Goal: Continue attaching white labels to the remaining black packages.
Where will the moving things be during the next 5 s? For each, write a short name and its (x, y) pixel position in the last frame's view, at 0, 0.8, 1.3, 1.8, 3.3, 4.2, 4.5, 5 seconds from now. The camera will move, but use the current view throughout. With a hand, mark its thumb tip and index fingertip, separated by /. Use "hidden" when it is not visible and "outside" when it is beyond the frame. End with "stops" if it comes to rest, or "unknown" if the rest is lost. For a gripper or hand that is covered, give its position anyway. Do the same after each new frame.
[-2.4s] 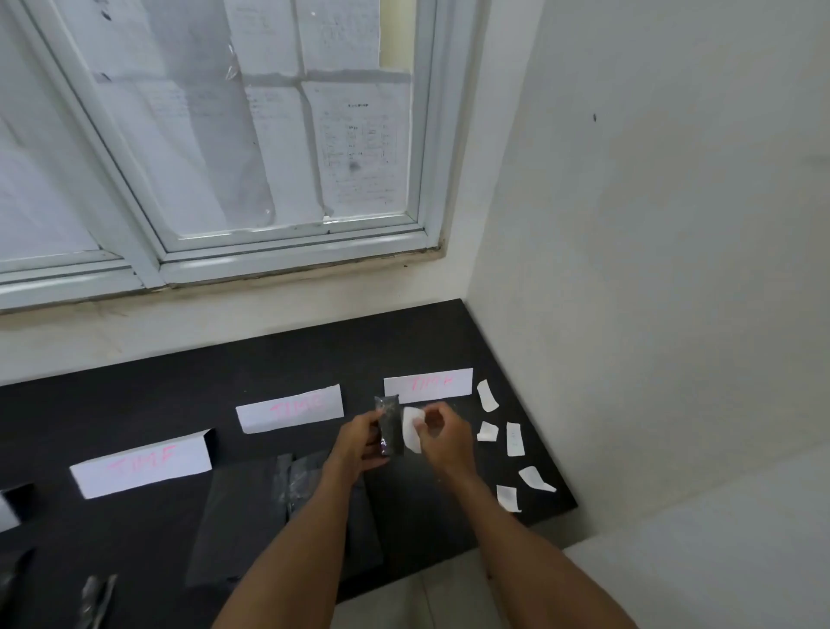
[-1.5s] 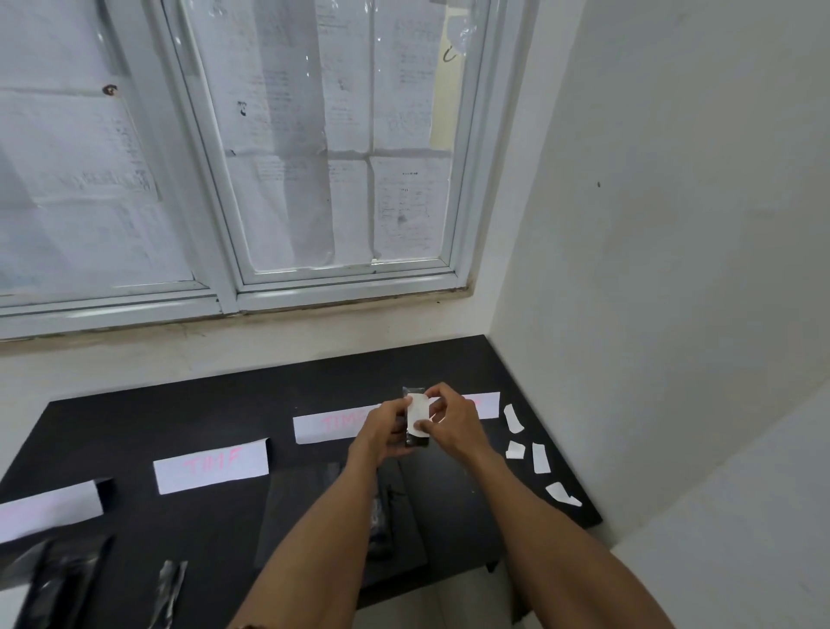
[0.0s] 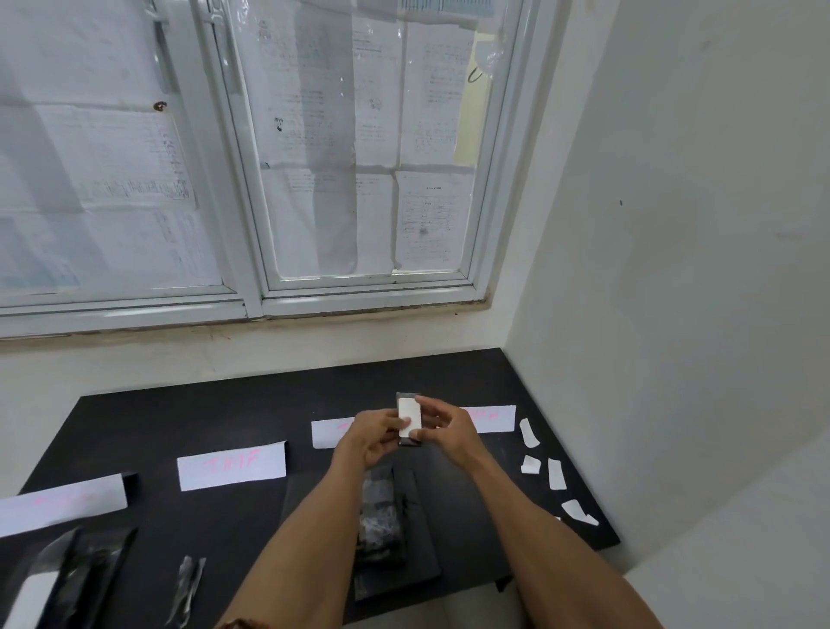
small narrow black package: (409, 419) (336, 432) (149, 577) (141, 589) stops
crinkled glossy black package: (379, 514) (379, 514) (379, 514) (379, 514) (443, 447) (497, 464) (476, 450) (415, 426)
white label: (410, 416) (336, 431) (150, 573) (139, 586) (133, 589) stops
white label: (552, 525) (552, 525) (552, 525) (552, 525) (552, 525) (552, 512) (513, 451) (425, 421)
left hand: (410, 425)/(410, 420) (311, 463)/(326, 422) (102, 584)/(104, 596) (99, 605)/(97, 617) (440, 453)/(442, 454) (491, 457)/(499, 451) (469, 446)/(475, 441) (402, 422)/(413, 417)
right hand: (412, 439)/(414, 402) (338, 452)/(341, 414) (131, 605)/(120, 601) (116, 624)/(98, 617) (430, 465)/(465, 439) (566, 502)/(564, 506) (526, 448)/(522, 450) (437, 410)/(435, 413)

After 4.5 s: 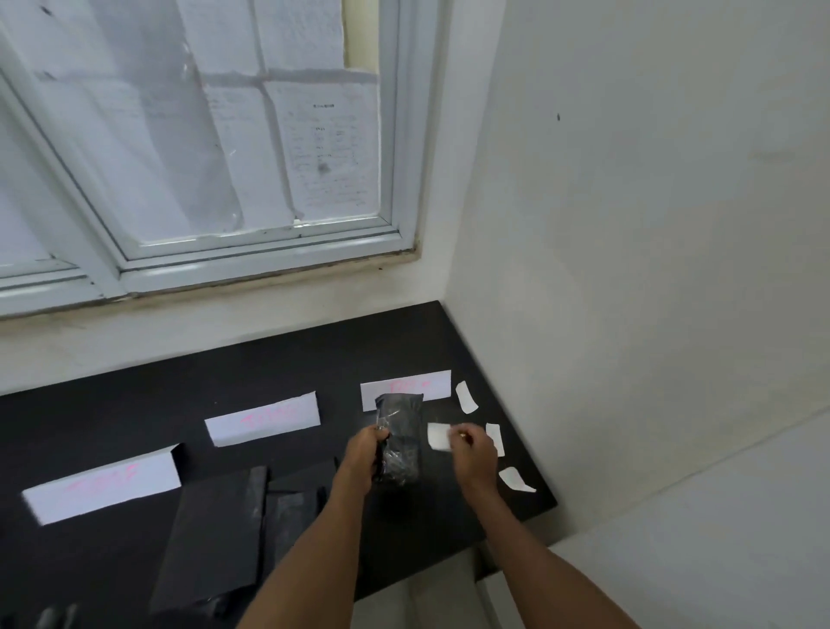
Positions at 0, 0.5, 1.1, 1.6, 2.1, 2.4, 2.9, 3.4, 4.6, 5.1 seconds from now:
crinkled glossy black package: (398, 438) (318, 426) (230, 452) (164, 457) (77, 490) (13, 560) outside outside stops
medium flat black package: (290, 524) (290, 524) (290, 524) (290, 524) (290, 524) (290, 524) (290, 524) (290, 524) (349, 480) (445, 460)
white label: (440, 437) (323, 424) (224, 443) (154, 451) (59, 485) outside outside outside stops
left hand: (387, 438)/(394, 431) (288, 433)/(305, 423) (199, 452)/(216, 453) (100, 519)/(103, 430) (3, 484)/(5, 483) outside outside outside (333, 478)/(333, 478) (438, 452)/(439, 448)
right hand: (453, 434)/(449, 436) (332, 414)/(330, 418) (223, 449)/(218, 451) (128, 503)/(117, 453) (38, 538)/(16, 480) outside outside (24, 625)/(16, 602) (344, 489)/(348, 483) (536, 474)/(542, 485)

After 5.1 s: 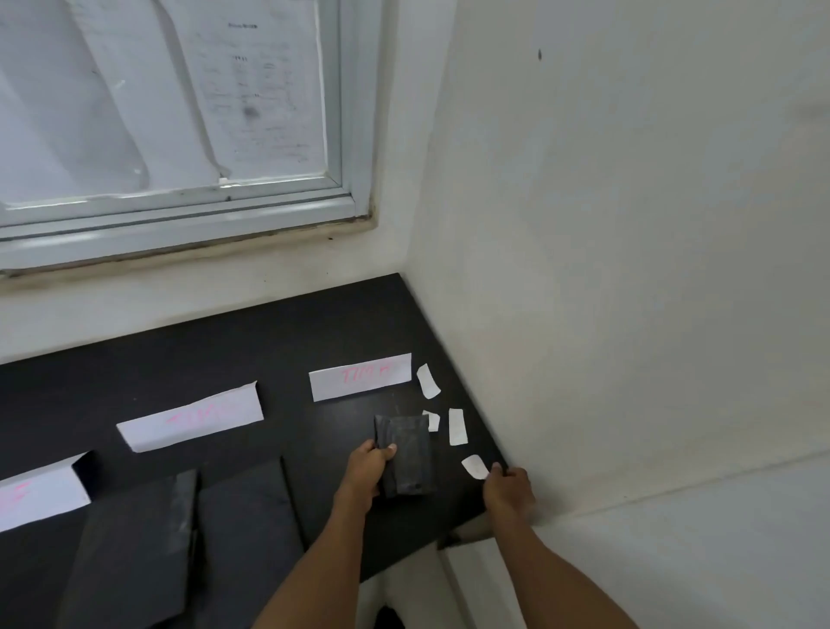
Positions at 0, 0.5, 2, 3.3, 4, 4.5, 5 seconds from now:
medium flat black package: (403, 454) (395, 450) outside outside outside outside outside
white label: (476, 467) (473, 459) (1, 497) outside outside outside outside
left hand: (395, 450)/(396, 445) (387, 448)/(386, 442) outside outside outside outside (37, 620)/(59, 598)
right hand: (500, 466)/(506, 476) (480, 465)/(494, 454) outside/(32, 515) outside outside outside (115, 596)/(155, 558)

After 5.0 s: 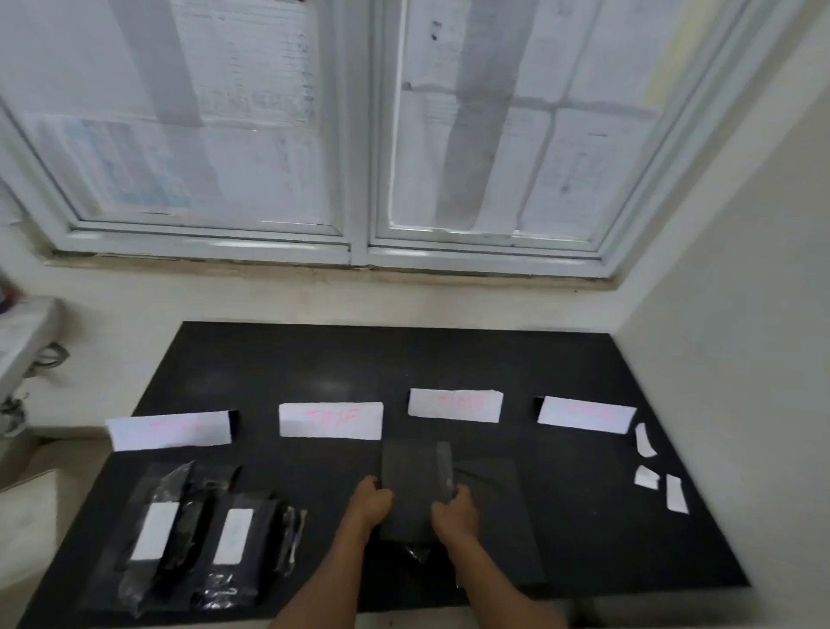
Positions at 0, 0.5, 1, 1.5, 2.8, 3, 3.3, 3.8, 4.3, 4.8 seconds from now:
large flat black package with tape: (416, 492) (463, 453) (619, 466) (629, 463) (484, 414) (460, 415) (436, 435) (375, 436) (333, 448) (277, 502)
white label: (676, 494) (676, 494) (676, 494) (677, 492) (498, 408) (470, 404) (444, 427) (378, 425) (337, 438) (284, 489)
left hand: (390, 502)/(392, 495) (449, 463)/(451, 450) (613, 467)/(616, 454) (630, 461)/(629, 448) (508, 422)/(483, 413) (467, 413)/(449, 409) (448, 444)/(428, 424) (368, 404)/(351, 422) (330, 448)/(313, 428) (256, 518)/(239, 458)
right hand: (437, 508)/(451, 494) (498, 488)/(515, 463) (697, 510)/(694, 504) (694, 504)/(703, 511) (516, 435)/(534, 419) (482, 427)/(509, 420) (448, 421)/(486, 402) (379, 430)/(399, 409) (342, 476)/(338, 417) (285, 516)/(299, 465)

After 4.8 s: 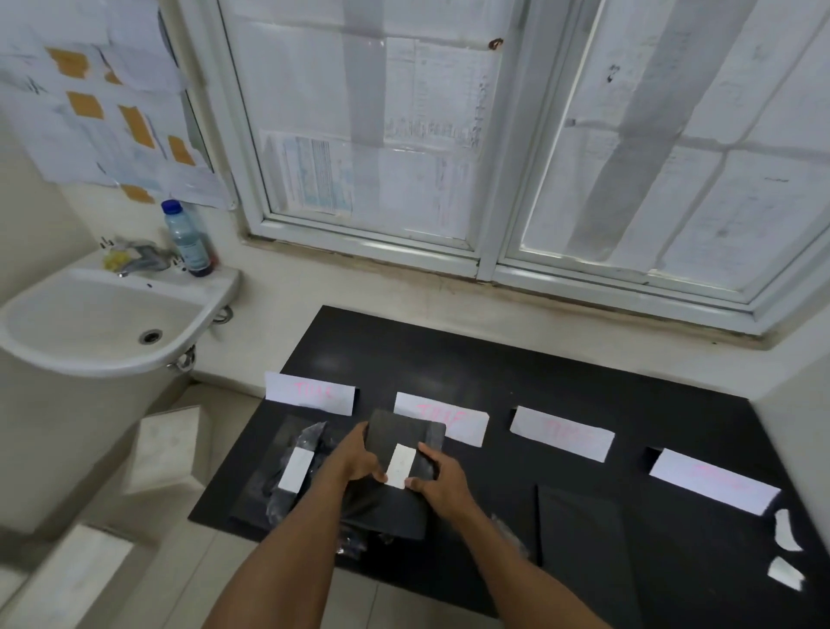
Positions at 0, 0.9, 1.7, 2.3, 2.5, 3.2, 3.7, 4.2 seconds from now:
large flat black package with tape: (394, 475) (357, 502) (360, 500) (359, 501) (388, 488) stops
small chunky black package: (511, 538) (511, 538) (511, 538) (511, 538) (492, 543) (678, 528) (742, 543) (731, 534)
white label: (399, 466) (362, 493) (364, 493) (366, 493) (385, 493) stops
short white label: (786, 573) (786, 573) (786, 573) (786, 573) (786, 573) (786, 573) (778, 572) (773, 549)
left hand: (382, 482)/(369, 428) (346, 502)/(360, 462) (345, 501)/(366, 464) (347, 491)/(361, 465) (374, 491)/(382, 464) (705, 538)/(692, 537) (774, 540)/(766, 535) (763, 527)/(741, 531)
right hand: (405, 488)/(418, 447) (365, 505)/(386, 469) (364, 513)/(385, 473) (430, 510)/(443, 474) (477, 554)/(499, 504) (677, 534)/(722, 513) (829, 596)/(821, 571) (823, 563)/(821, 565)

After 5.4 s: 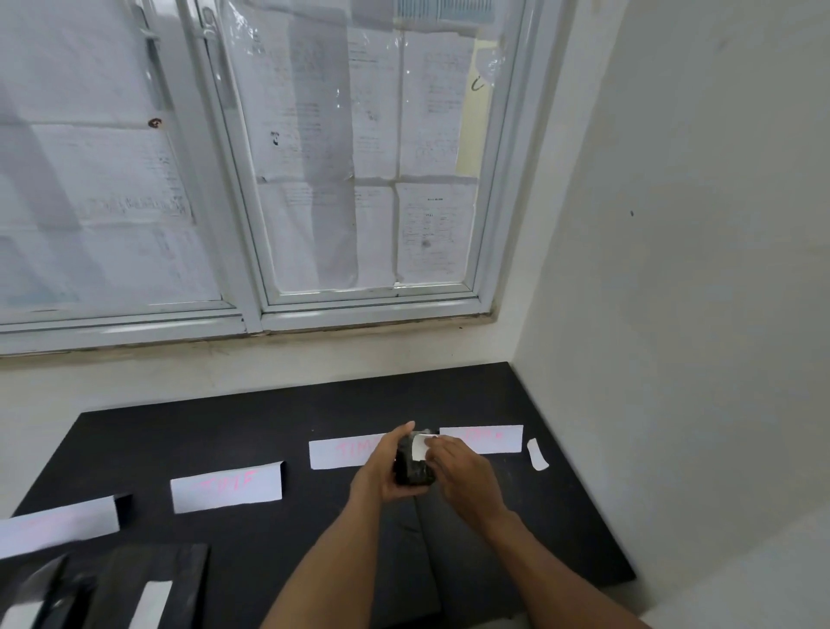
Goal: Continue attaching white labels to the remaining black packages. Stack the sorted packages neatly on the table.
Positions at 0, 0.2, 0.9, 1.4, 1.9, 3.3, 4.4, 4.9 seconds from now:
small chunky black package: (415, 459) (412, 456) (386, 443) (384, 447) (346, 467) (40, 591) hidden hidden
large flat black package: (399, 560) (399, 560) (399, 560) (399, 560) (399, 560) (399, 560) (425, 537) (480, 438)
short white label: (420, 447) (418, 442) (390, 435) (395, 437) (354, 461) (65, 587) hidden hidden
left hand: (421, 426)/(429, 448) (429, 429)/(432, 438) (394, 411)/(391, 431) (392, 464)/(398, 438) (351, 436)/(360, 450) (36, 594)/(29, 601) (399, 514)/(394, 512) (463, 425)/(464, 414)
right hand: (431, 466)/(427, 459) (426, 460)/(422, 456) (398, 476)/(390, 458) (393, 460)/(399, 412) (351, 481)/(352, 428) (98, 606)/(112, 572) (452, 507)/(454, 527) (542, 442)/(541, 434)

